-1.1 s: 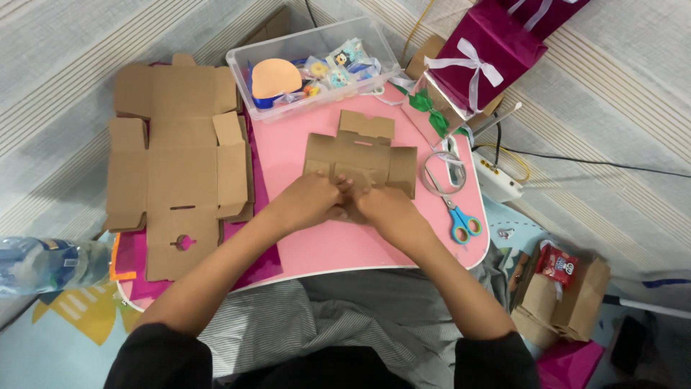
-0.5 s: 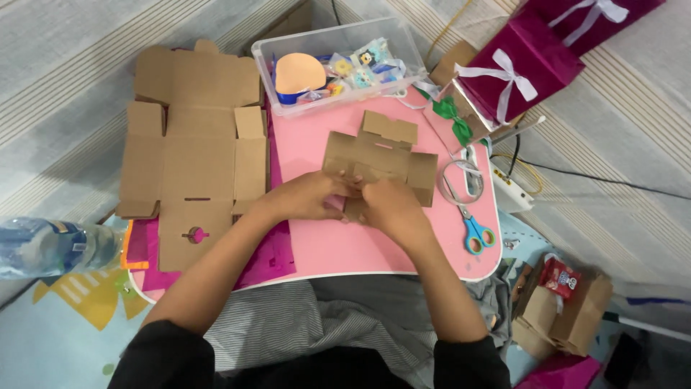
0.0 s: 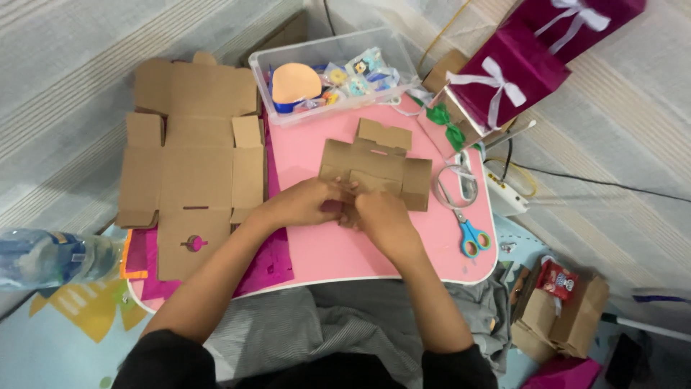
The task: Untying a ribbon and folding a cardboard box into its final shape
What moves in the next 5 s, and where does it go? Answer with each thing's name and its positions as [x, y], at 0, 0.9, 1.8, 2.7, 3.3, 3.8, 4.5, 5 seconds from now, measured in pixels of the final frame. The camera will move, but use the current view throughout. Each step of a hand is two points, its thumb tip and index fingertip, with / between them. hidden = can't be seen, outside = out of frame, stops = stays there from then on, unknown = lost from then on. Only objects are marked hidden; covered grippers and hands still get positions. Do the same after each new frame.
small brown cardboard box: [376, 174] [376, 174] [372, 174] [376, 175] [366, 186] [359, 196] [353, 213] [348, 221]
left hand: [342, 221]/[351, 208] [343, 211]/[353, 204] [343, 210]/[350, 200] [340, 179]/[328, 136] [340, 169]/[343, 143] [342, 175]/[350, 156] [352, 205]/[361, 167] [342, 171]/[352, 165]
right hand: [364, 217]/[367, 217] [369, 221]/[361, 193] [368, 228]/[369, 205] [385, 220]/[413, 187] [369, 256]/[371, 225] [415, 221]/[409, 193] [386, 223]/[378, 198] [378, 188]/[372, 181]

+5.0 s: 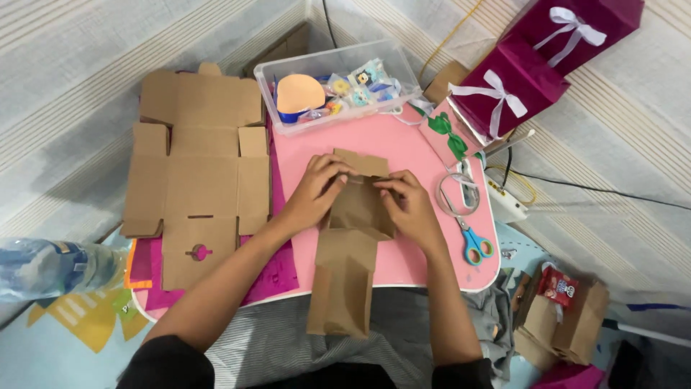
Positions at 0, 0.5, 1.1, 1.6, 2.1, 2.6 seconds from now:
small brown cardboard box: [352, 229] [348, 232] [354, 245] stops
left hand: [346, 180]/[356, 174] [341, 179]/[347, 170] [354, 197]/[360, 180] [355, 200]/[363, 190] [355, 200]/[366, 185] [357, 199]/[365, 184]
right hand: [381, 197]/[375, 189] [374, 200]/[363, 182] [368, 204]/[369, 187] [369, 196]/[371, 189] [391, 235]/[385, 217] [367, 258]/[359, 236]

